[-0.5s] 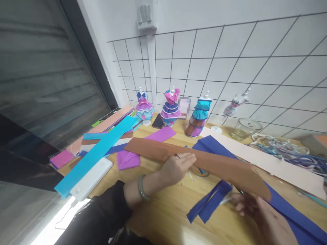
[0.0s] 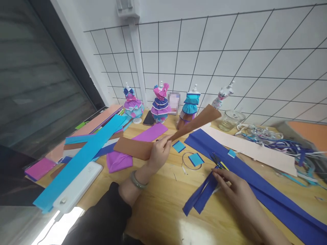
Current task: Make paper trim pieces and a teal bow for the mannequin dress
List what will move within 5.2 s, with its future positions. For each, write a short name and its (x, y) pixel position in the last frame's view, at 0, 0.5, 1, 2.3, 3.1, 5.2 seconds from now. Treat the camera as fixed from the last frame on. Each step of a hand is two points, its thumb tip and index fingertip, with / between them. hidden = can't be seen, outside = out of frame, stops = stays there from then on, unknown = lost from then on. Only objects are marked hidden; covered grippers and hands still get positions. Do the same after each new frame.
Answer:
long brown paper strip: (169, 140) (172, 142) (178, 149) (175, 155) (176, 154) (175, 142)
left hand: (170, 141)/(174, 135) (172, 147)/(178, 140) (176, 154)/(183, 148) (183, 167)/(186, 163) (187, 170)/(185, 155) (166, 143)/(167, 143)
right hand: (215, 176)/(211, 172) (203, 161)/(201, 157) (206, 164)/(205, 160) (216, 162)/(215, 155) (219, 162)/(218, 156) (225, 167)/(220, 158)

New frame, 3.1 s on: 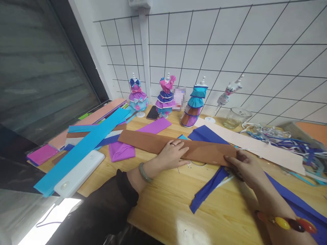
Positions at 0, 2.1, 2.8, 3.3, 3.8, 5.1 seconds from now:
long brown paper strip: (180, 147) (179, 135) (176, 145) (173, 147) (169, 145) (171, 143)
left hand: (190, 163)/(189, 148) (171, 135)/(171, 135) (180, 153)/(179, 153) (186, 155)/(180, 153) (176, 147)/(182, 146) unknown
right hand: (224, 156)/(224, 151) (230, 162)/(225, 153) (217, 164)/(215, 161) (217, 161)/(216, 165) (214, 158)/(210, 153) (220, 160)/(211, 154)

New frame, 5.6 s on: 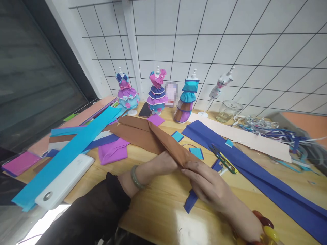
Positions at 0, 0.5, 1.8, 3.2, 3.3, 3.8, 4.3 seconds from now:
teal paper square with blue trim: (196, 154) hidden (196, 153) (201, 161) (203, 163) (194, 161) (192, 163)
right hand: (195, 177)/(180, 171) (216, 152)/(212, 146) (204, 152)/(204, 144) (211, 155)/(211, 142) (212, 155)/(211, 143) (200, 157)/(200, 146) (195, 160)/(197, 146)

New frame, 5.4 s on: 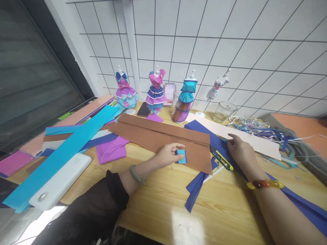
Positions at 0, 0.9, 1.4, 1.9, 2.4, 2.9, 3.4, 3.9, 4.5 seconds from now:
teal paper square with blue trim: (181, 156) (182, 157) (185, 163) (186, 163) (197, 197) (214, 213) stops
left hand: (186, 158)/(185, 148) (186, 156)/(186, 150) (188, 160)/(190, 148) (187, 157)/(188, 148) (182, 150)/(183, 145) (184, 167)/(189, 159) (175, 158)/(182, 152) (160, 145)/(166, 145) (162, 138)/(165, 138)

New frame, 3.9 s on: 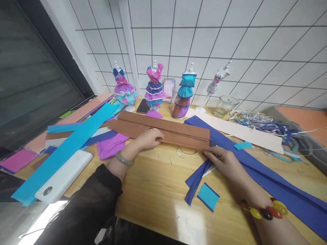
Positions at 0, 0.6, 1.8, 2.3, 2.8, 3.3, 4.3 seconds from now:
thin ribbon loop: (187, 150) (183, 150) (183, 156) (195, 157) (237, 147) (247, 151) (247, 151)
left hand: (159, 141)/(166, 140) (161, 134)/(164, 134) (160, 135)/(163, 133) (161, 135)/(163, 133) (165, 143)/(171, 140) (166, 148)/(170, 147) (144, 134)/(145, 134)
right hand: (206, 153)/(201, 151) (188, 161)/(183, 161) (187, 156)/(188, 155) (198, 155)/(196, 154) (240, 147)/(236, 139) (191, 162)/(190, 147) (208, 147)/(203, 147)

